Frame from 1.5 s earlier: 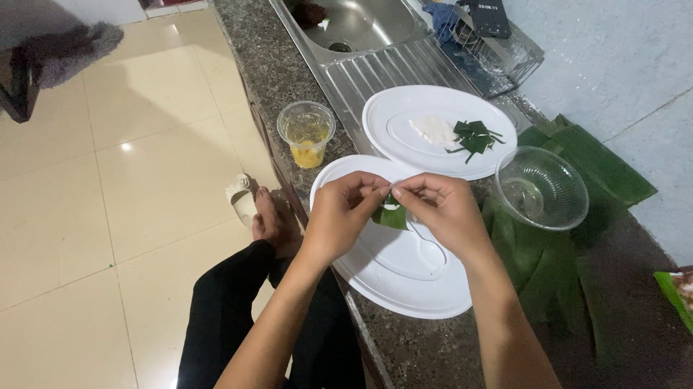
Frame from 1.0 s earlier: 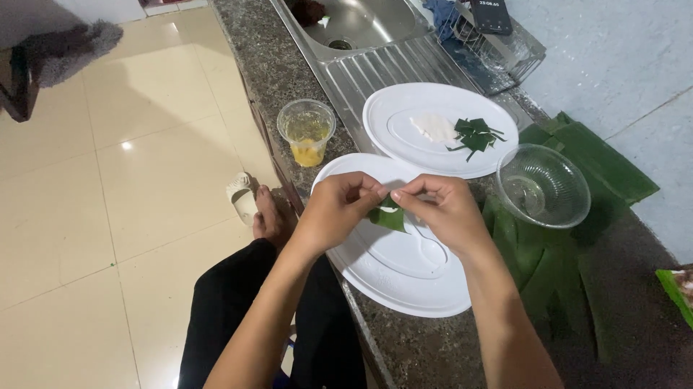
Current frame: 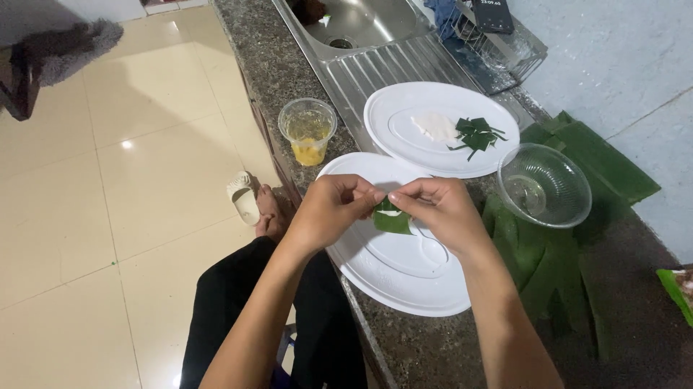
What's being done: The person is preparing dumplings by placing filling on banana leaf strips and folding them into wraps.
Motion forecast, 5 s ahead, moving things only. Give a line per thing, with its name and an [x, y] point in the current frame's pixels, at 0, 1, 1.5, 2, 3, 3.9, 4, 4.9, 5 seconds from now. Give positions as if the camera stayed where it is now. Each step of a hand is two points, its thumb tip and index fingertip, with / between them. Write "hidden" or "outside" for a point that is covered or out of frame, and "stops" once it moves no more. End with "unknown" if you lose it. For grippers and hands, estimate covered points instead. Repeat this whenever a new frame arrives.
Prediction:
small folded banana leaf wrap: [390, 217] [393, 183] [389, 188] [384, 188] [390, 194] stops
left hand: [378, 202]/[378, 200] [388, 203]/[388, 191] [385, 196]/[386, 186] [373, 186]/[385, 182] [388, 200]/[386, 188] [384, 197]/[386, 194] [384, 197]/[385, 194] [384, 200]/[365, 173] [383, 200]/[365, 173]
right hand: [395, 201]/[391, 199] [400, 188]/[402, 173] [400, 186]/[394, 175] [400, 194]/[386, 184] [402, 188]/[397, 185] [397, 194]/[396, 190] [398, 195]/[397, 191] [391, 193]/[387, 190] [392, 192]/[388, 189]

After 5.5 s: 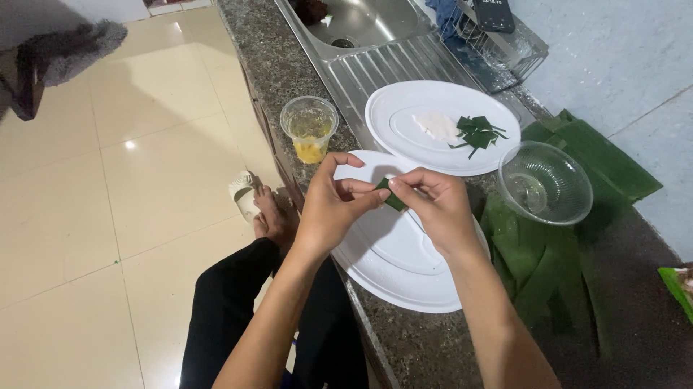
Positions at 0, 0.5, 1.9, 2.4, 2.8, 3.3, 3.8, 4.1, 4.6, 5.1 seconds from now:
large torn banana leaf piece: [546, 268] [546, 268] [536, 277] [548, 286] [551, 281] [554, 304] [549, 303] [554, 320] [573, 309] [579, 342]
left hand: [385, 197]/[361, 167] [392, 198]/[365, 167] [388, 198]/[394, 187] [379, 201]/[387, 192] [376, 202]/[385, 192] [378, 203]/[387, 193] stops
right hand: [392, 186]/[390, 187] [394, 178]/[389, 183] [550, 297]/[565, 281] [571, 274]/[605, 278] [559, 273]/[597, 256] [584, 304]/[616, 297] [563, 263]/[580, 254] [581, 292]/[583, 279] [633, 280]/[648, 268] [573, 311]/[582, 281]

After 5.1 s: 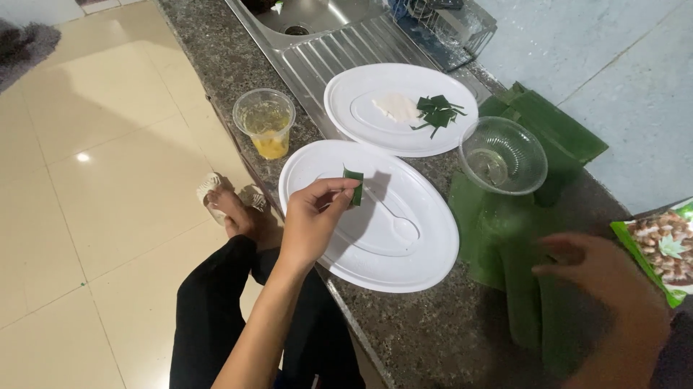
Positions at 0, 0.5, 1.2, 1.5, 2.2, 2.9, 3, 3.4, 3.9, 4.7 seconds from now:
small folded banana leaf wrap: [353, 186] [354, 185] [356, 183] [356, 185] [349, 183] [367, 174] [362, 171] [367, 168] [346, 149] [350, 154]
long banana leaf strip: hidden hidden [472, 328] [453, 328] [465, 367] [409, 196] [384, 185] [385, 164] [361, 183] [348, 197]
large torn banana leaf piece: [547, 303] [535, 285] [486, 363] [486, 363] hidden hidden hidden hidden hidden hidden
left hand: [349, 196]/[358, 186] [349, 196]/[359, 186] [349, 194]/[361, 183] [350, 197]/[362, 186] [343, 195]/[353, 182] [380, 191]/[377, 174] [381, 190]/[372, 172] [372, 188]/[375, 178] [361, 164]/[354, 153] [358, 168]/[352, 167]
right hand: [539, 275]/[545, 247] [541, 247]/[547, 241] [468, 322]/[457, 294] [465, 351]/[462, 328] [481, 379]/[472, 362] [421, 159]/[434, 171] [401, 158]/[409, 157] [375, 160]/[381, 157] [376, 168]/[373, 160] [366, 169]/[363, 164]

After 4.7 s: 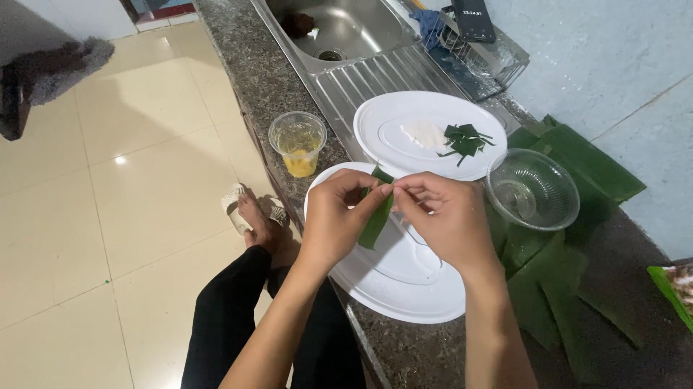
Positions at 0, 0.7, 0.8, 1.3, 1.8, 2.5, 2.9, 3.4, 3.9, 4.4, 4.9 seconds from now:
small folded banana leaf wrap: [380, 177] [377, 172] [369, 162] [331, 150] [371, 175] [385, 215] [394, 230] [384, 227] [382, 216] [380, 231] [374, 233]
long banana leaf strip: [376, 219] [386, 218] [393, 202] [355, 171] [473, 231] hidden hidden hidden hidden hidden hidden
thin leaf fibre tie: hidden hidden hidden hidden hidden [409, 210] [396, 211] [388, 226] [373, 220] stops
left hand: [386, 191]/[381, 190] [389, 181]/[384, 178] [379, 174]/[374, 171] [336, 161]/[341, 156] [374, 184]/[379, 176] [382, 218]/[385, 202] [388, 235]/[389, 227] [379, 228]/[382, 226] [361, 235]/[359, 232] [375, 226]/[369, 226] [369, 225]/[367, 219]
right hand: [395, 193]/[392, 189] [404, 185]/[399, 182] [421, 176]/[414, 172] [575, 184]/[569, 196] [485, 229]/[479, 227] [421, 192]/[417, 190] [403, 198]/[394, 195] [394, 209]/[388, 205] [390, 215]/[390, 209] [380, 228]/[384, 225] [385, 228]/[383, 223]

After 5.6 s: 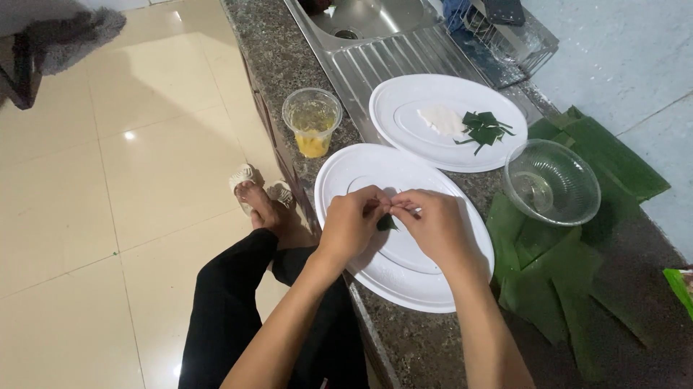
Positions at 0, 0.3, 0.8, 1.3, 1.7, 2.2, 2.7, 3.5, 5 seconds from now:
left hand: [385, 213]/[386, 207] [382, 209]/[381, 207] [381, 206]/[380, 205] [382, 208]/[380, 207] [384, 213]/[385, 214] [377, 216]/[381, 215] [374, 218]/[377, 216] [374, 222]/[373, 219] [364, 209]/[366, 210]
right hand: [395, 213]/[394, 203] [398, 212]/[395, 206] [395, 221]/[388, 217] [393, 218]/[389, 212] [390, 216]/[391, 206] [386, 214]/[390, 210] [385, 212]/[389, 208] [394, 206]/[391, 200] [395, 220]/[389, 225]

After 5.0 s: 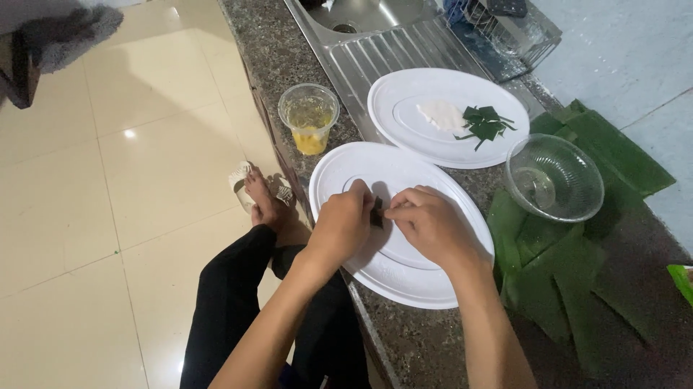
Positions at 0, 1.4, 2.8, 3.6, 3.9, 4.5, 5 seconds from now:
small folded banana leaf wrap: [377, 213] [387, 186] [388, 189] [495, 101] [490, 106] [483, 106] [483, 104]
left hand: [364, 205]/[367, 206] [386, 189]/[365, 168] [386, 190]/[360, 168] [386, 191]/[375, 175] [385, 194]/[377, 176] [380, 194]/[375, 175] [384, 203]/[381, 182]
right hand: [396, 216]/[390, 221] [398, 197]/[393, 200] [399, 195]/[393, 198] [507, 106]/[506, 108] [508, 97]/[510, 108] [504, 118]/[492, 111] [560, 111]/[537, 101]

